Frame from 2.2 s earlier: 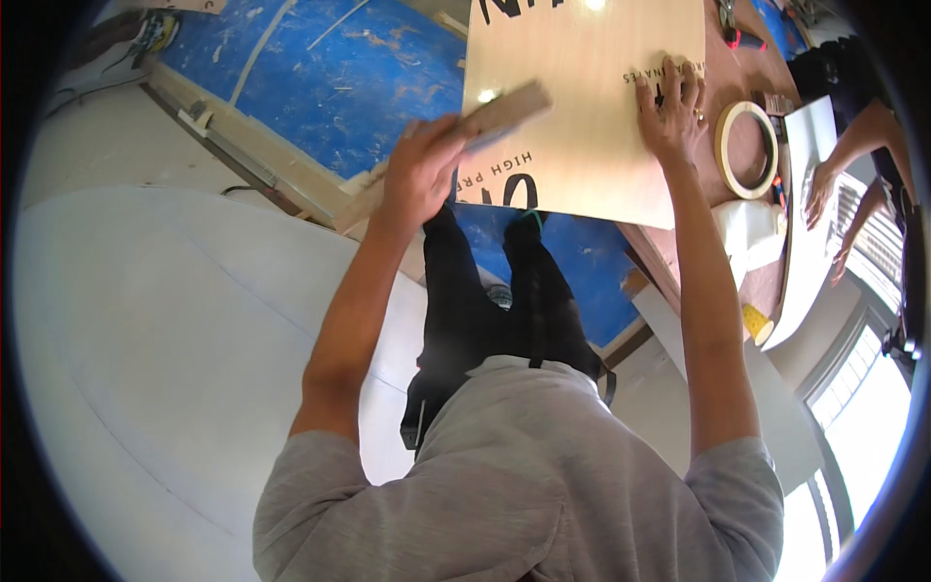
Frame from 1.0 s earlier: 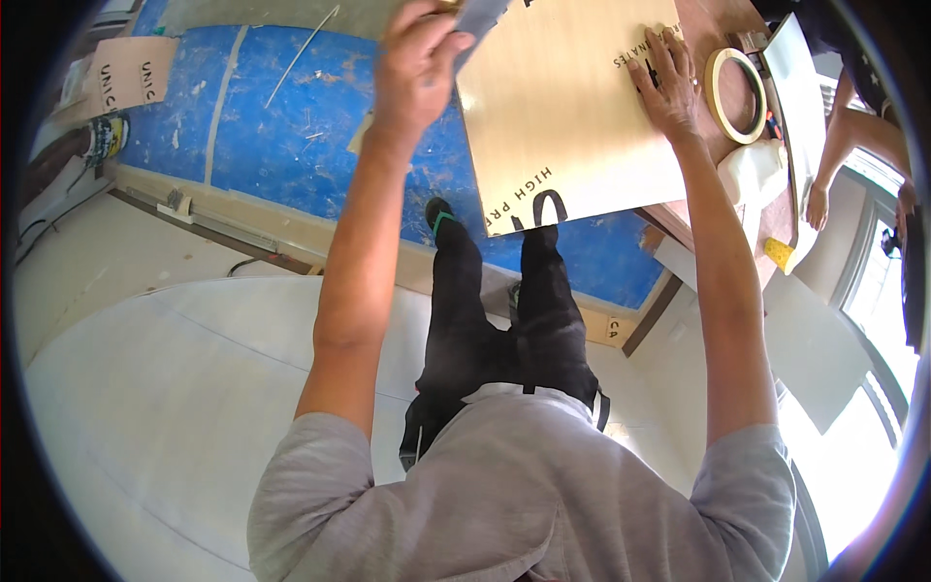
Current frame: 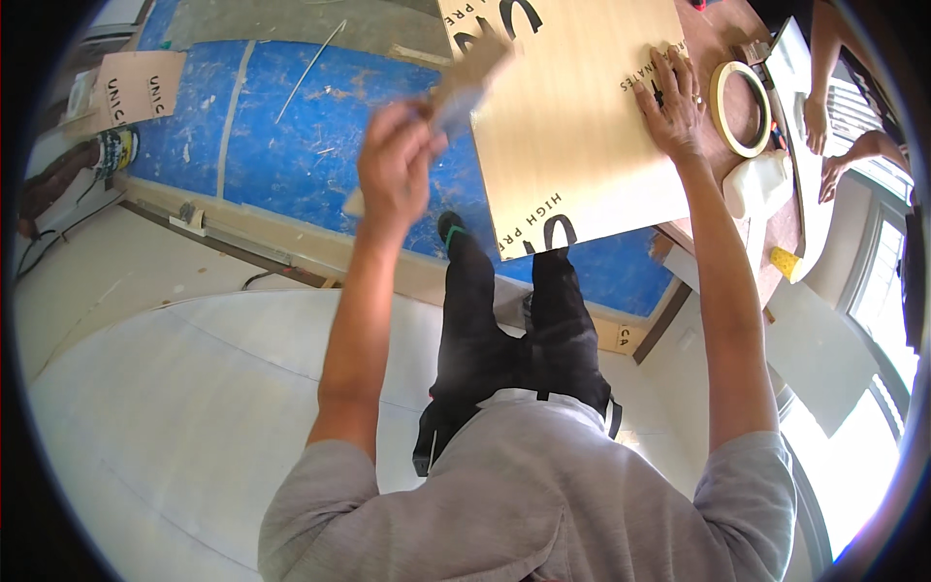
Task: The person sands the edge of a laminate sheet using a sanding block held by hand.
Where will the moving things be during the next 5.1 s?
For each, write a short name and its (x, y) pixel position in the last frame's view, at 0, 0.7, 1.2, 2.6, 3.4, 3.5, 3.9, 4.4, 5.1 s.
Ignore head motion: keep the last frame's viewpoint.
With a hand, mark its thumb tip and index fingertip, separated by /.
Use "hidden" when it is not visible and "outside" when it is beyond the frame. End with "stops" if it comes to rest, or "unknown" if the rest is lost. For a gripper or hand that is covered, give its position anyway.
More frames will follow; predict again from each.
long wooden sanding block wrapped in gray sandpaper: (429, 122) (437, 112) (438, 94) (398, 29) (435, 82) (430, 50) (423, 80) outside (405, 52)
left hand: (440, 133)/(440, 120) (465, 88)/(476, 81) (449, 89)/(448, 75) (403, 20)/(399, 18) (446, 78)/(441, 66) (451, 26)/(449, 18) (429, 86)/(431, 78) outside (406, 47)/(402, 40)
right hand: (635, 86)/(654, 52) (633, 86)/(651, 49) (636, 90)/(653, 54) (642, 88)/(662, 58) (639, 67)/(670, 45) stops

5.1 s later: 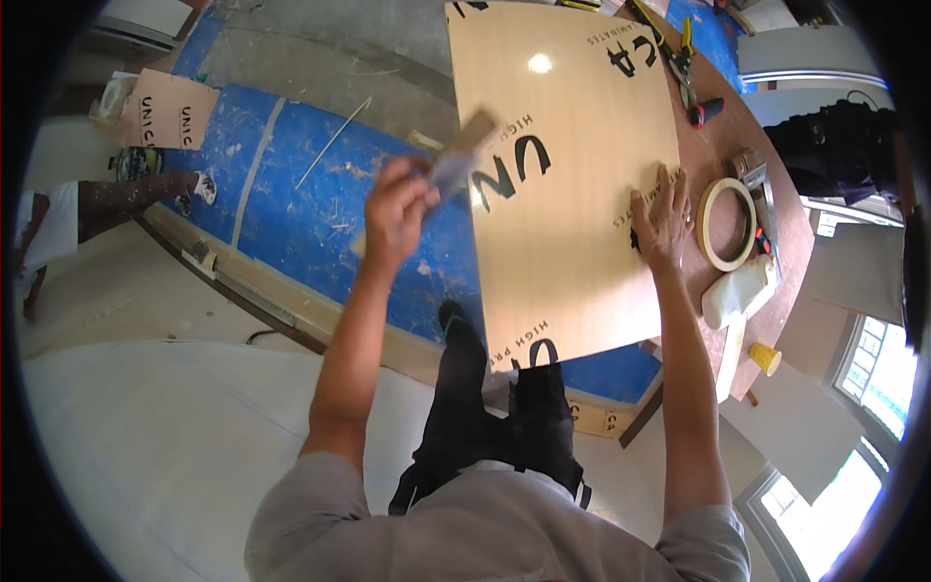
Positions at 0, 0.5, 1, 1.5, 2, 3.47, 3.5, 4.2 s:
long wooden sanding block wrapped in gray sandpaper: (426, 183) (431, 65) (414, 34) (440, 168) (415, 126) (435, 111) (441, 110) (448, 71)
left hand: (428, 179)/(425, 171) (439, 53)/(435, 44) (422, 24)/(410, 20) (454, 158)/(453, 145) (420, 130)/(419, 119) (436, 96)/(433, 91) (441, 105)/(438, 99) (455, 72)/(452, 69)
right hand: (633, 195)/(664, 169) (634, 195)/(665, 169) (624, 190)/(654, 162) (633, 199)/(663, 170) (639, 203)/(668, 175) (664, 153)/(689, 158) stops

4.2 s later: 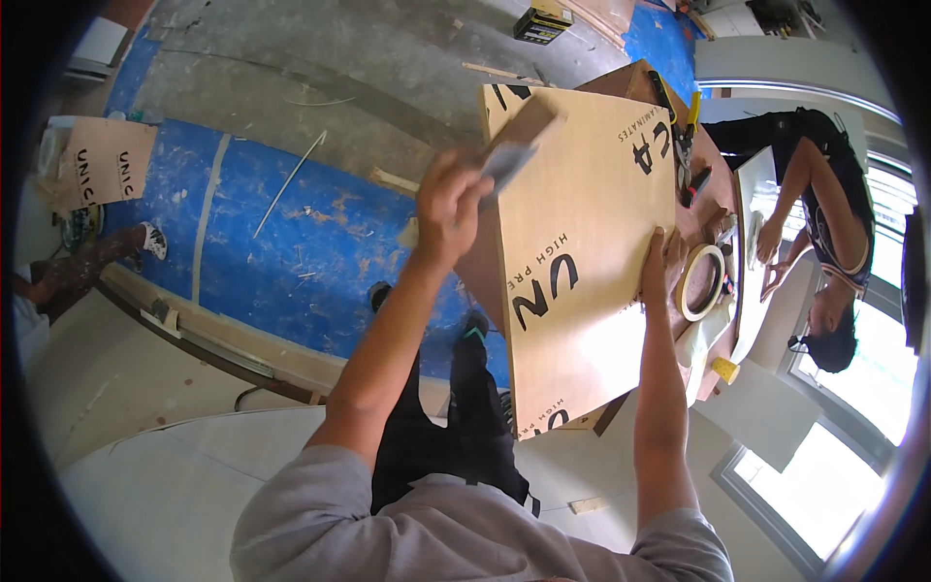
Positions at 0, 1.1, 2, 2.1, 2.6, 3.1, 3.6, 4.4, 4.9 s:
long wooden sanding block wrapped in gray sandpaper: (476, 178) (491, 222) (456, 96) (461, 116) (459, 87) (471, 252) (489, 280) (488, 379) (504, 398)
left hand: (483, 179)/(481, 176) (497, 220)/(490, 213) (468, 80)/(461, 74) (475, 97)/(473, 92) (473, 71)/(470, 63) (472, 236)/(467, 231) (496, 278)/(494, 274) (487, 374)/(481, 373) (505, 395)/(502, 394)
right hand: (656, 231)/(675, 229) (654, 229)/(672, 227) (655, 224)/(670, 220) (654, 225)/(668, 223) (653, 222)/(670, 220) (654, 225)/(670, 223) (654, 227)/(672, 225) (653, 212)/(672, 214) (647, 202)/(669, 206)

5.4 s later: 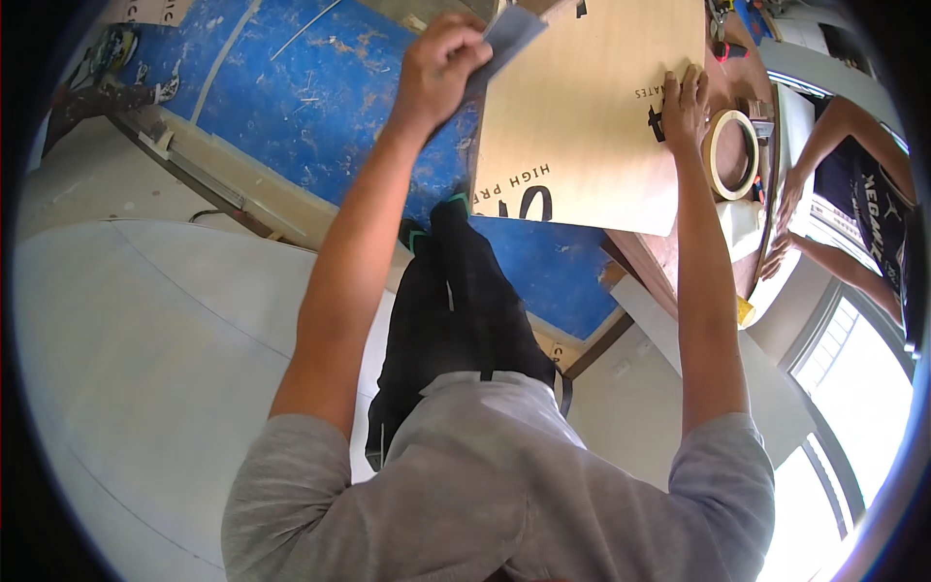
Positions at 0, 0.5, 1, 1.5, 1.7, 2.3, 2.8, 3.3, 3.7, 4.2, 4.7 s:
long wooden sanding block wrapped in gray sandpaper: (473, 70) (427, 186) (486, 117) (466, 99) (442, 216) (433, 144) (447, 190) (456, 201) (422, 193) (438, 110) (478, 85)
left hand: (486, 52)/(479, 46) (421, 168)/(418, 163) (490, 106)/(487, 99) (471, 76)/(468, 70) (441, 202)/(439, 199) (424, 73)/(426, 67) (444, 114)/(443, 114) (449, 129)/(439, 130) (420, 127)/(418, 121) (447, 30)/(441, 31) (486, 50)/(476, 54)

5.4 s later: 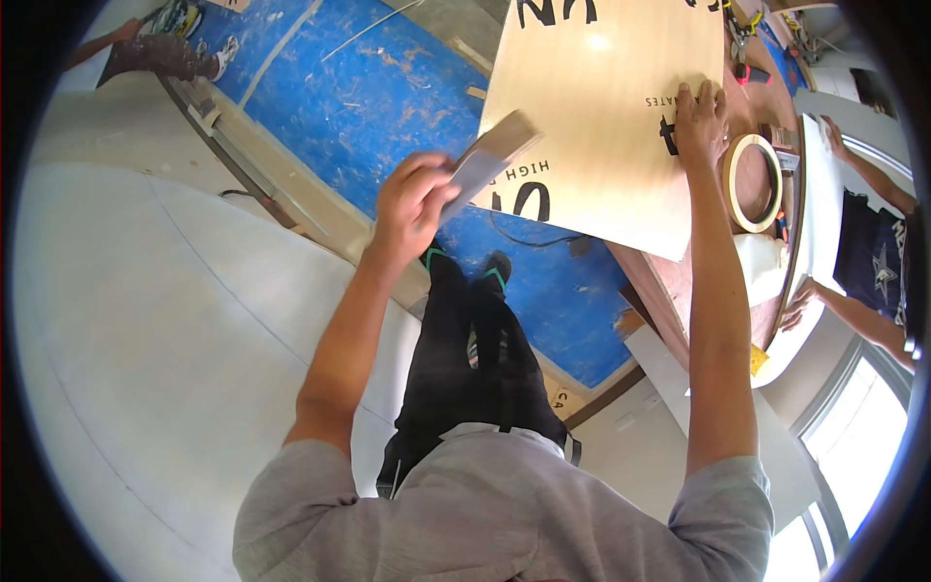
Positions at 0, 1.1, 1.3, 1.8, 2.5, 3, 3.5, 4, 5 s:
long wooden sanding block wrapped in gray sandpaper: (454, 186) outside outside outside (719, 139) stops
left hand: (451, 184)/(445, 180) outside outside outside (493, 149)/(453, 116) outside outside (423, 222)/(423, 197) (504, 209)/(504, 198)
right hand: (682, 89)/(707, 81) (679, 117)/(707, 105) (683, 121)/(708, 107) (689, 115)/(704, 107) (641, 115)/(668, 85) (634, 123)/(665, 92) (637, 126)/(668, 96) (635, 121)/(666, 91) outside

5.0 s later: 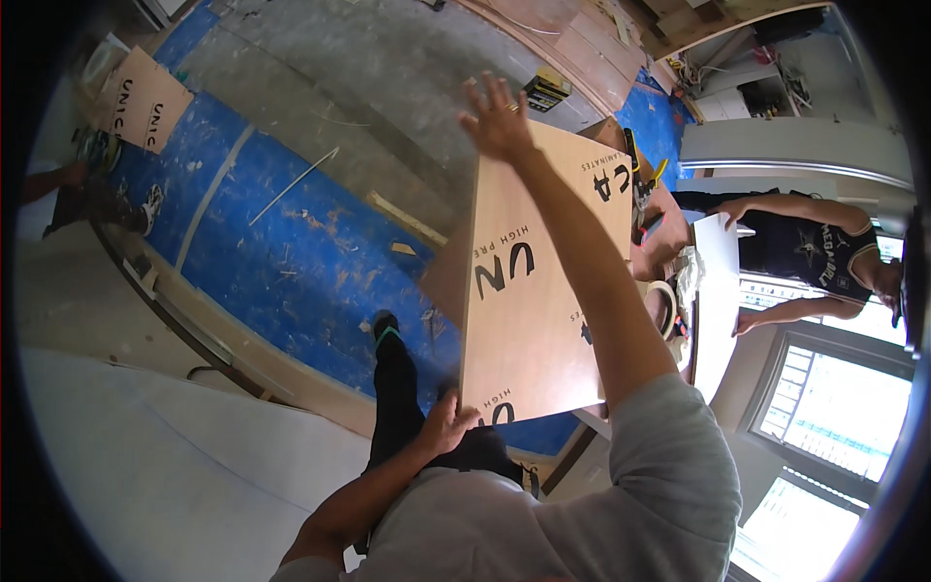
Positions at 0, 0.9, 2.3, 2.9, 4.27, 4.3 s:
long wooden sanding block wrapped in gray sandpaper: (622, 330) (622, 330) (621, 325) (539, 479) (477, 353) (487, 377)
left hand: (479, 412)/(473, 398) (473, 413)/(466, 393) (393, 385)/(388, 382) (534, 475)/(525, 440) (462, 349)/(445, 316) (463, 386)/(448, 353)
right hand: (457, 116)/(467, 82) (455, 328)/(469, 285) (618, 356)/(627, 342) (541, 466)/(540, 463) (589, 294)/(608, 265) (588, 294)/(607, 265)

